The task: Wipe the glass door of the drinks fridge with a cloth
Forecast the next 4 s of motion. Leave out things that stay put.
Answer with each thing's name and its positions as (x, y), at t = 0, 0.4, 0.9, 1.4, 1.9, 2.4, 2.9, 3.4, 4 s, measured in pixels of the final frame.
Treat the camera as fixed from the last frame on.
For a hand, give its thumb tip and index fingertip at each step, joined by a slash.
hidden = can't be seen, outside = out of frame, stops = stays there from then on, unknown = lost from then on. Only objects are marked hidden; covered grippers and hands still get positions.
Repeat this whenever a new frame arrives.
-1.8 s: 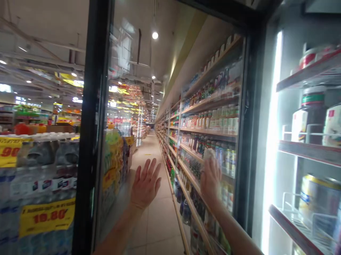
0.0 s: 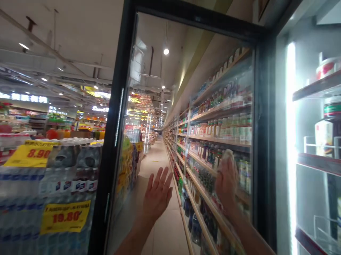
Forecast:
small white cloth: (228, 157) (247, 158) (214, 148) (190, 153) (212, 149) (215, 136) (244, 136) (247, 126) (196, 119)
left hand: (171, 186)/(173, 173) (171, 188)/(173, 174) (164, 169)/(168, 159) (158, 158)/(160, 145) stops
right hand: (220, 172)/(222, 159) (233, 165)/(240, 155) (210, 166)/(211, 152) (197, 167)/(191, 154) (212, 164)/(209, 152) (210, 151)/(209, 138) (231, 143)/(236, 131) (235, 130)/(240, 121) (196, 136)/(192, 123)

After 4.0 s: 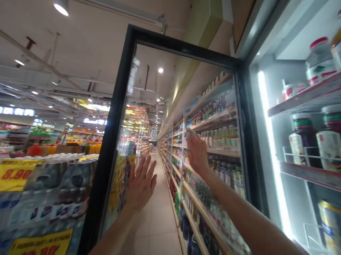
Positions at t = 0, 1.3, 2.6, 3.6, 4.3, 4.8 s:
small white cloth: (190, 135) (227, 176) (226, 154) (180, 149) (180, 146) (188, 143)
left hand: (154, 175)/(157, 161) (155, 175)/(157, 162) (154, 176)/(156, 163) (194, 165)/(191, 151) (184, 160)/(186, 147) (190, 154)/(192, 142)
right hand: (190, 150)/(186, 138) (218, 194)/(220, 179) (218, 165)/(221, 153) (206, 158)/(211, 143) (205, 158)/(209, 145) (210, 160)/(211, 147)

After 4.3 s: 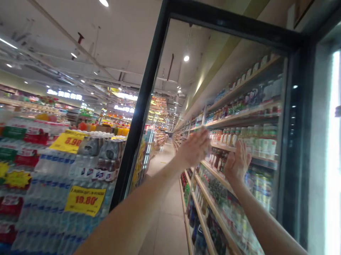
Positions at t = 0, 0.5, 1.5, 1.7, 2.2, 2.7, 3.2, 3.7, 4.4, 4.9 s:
small white cloth: (203, 136) (213, 134) (155, 141) (192, 188) (184, 198) (180, 143) (199, 141) (206, 142) (173, 127) (171, 123)
left hand: (206, 151)/(210, 138) (213, 146)/(217, 134) (161, 152)/(161, 138) (188, 199)/(198, 188) (179, 203)/(191, 193) (185, 158)/(188, 144) (203, 160)/(207, 146) (207, 158)/(213, 146) (177, 143)/(181, 128) (182, 138)/(178, 121)
right hand: (230, 153)/(237, 140) (237, 156)/(240, 142) (223, 153)/(226, 142) (224, 153)/(226, 142) (224, 153)/(226, 142) (227, 154)/(227, 142) (230, 158)/(231, 145) stops

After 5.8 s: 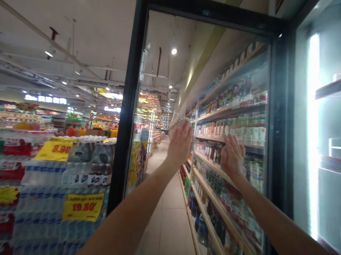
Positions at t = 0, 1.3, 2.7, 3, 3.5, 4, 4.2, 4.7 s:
small white cloth: (188, 127) (153, 132) (204, 159) (167, 113) (186, 119) (185, 120) (180, 121) (170, 117)
left hand: (192, 142)/(193, 128) (163, 142)/(158, 128) (201, 167)/(210, 158) (181, 127)/(178, 113) (193, 131)/(194, 118) (193, 133)/(193, 119) (185, 132)/(186, 119) (182, 130)/(181, 114)

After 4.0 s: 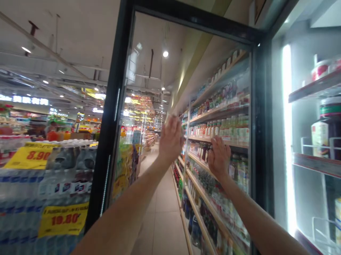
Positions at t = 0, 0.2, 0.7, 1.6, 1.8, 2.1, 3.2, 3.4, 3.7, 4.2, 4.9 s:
small white cloth: (174, 122) (168, 123) (158, 119) (224, 123) (229, 122) (203, 117) (245, 152) (184, 151) (228, 152) (233, 162) (199, 181)
left hand: (181, 135)/(181, 121) (173, 135)/(175, 121) (171, 132)/(170, 116) (168, 140)/(168, 125) (172, 141)/(171, 126) (169, 145)/(169, 130) (168, 145)/(167, 131) (168, 147)/(167, 134) (171, 174)/(170, 158) (170, 170)/(169, 155) (168, 178)/(168, 164)
right hand: (211, 150)/(211, 138) (210, 150)/(210, 138) (210, 150)/(211, 138) (219, 135)/(218, 127) (220, 132)/(220, 124) (201, 135)/(198, 125) (230, 158)/(235, 150) (187, 168)/(183, 157) (216, 164)/(219, 154) (221, 175)/(223, 164) (199, 204)/(194, 191)

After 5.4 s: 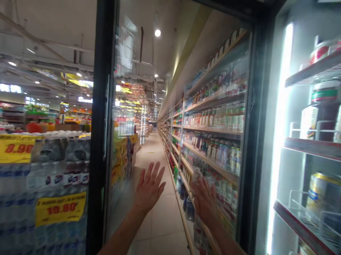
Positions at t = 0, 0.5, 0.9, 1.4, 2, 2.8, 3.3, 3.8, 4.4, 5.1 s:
small white cloth: (197, 177) (201, 184) (185, 192) (198, 182) (215, 167) (226, 159) (220, 150) (226, 151) (195, 147) (243, 171)
right hand: (198, 196)/(192, 184) (202, 203)/(195, 192) (190, 211)/(182, 200) (198, 202)/(192, 189) (203, 184)/(204, 171) (219, 171)/(220, 160) (208, 167)/(209, 156) (212, 163)/(216, 152) (194, 165)/(190, 153) (227, 182)/(231, 172)

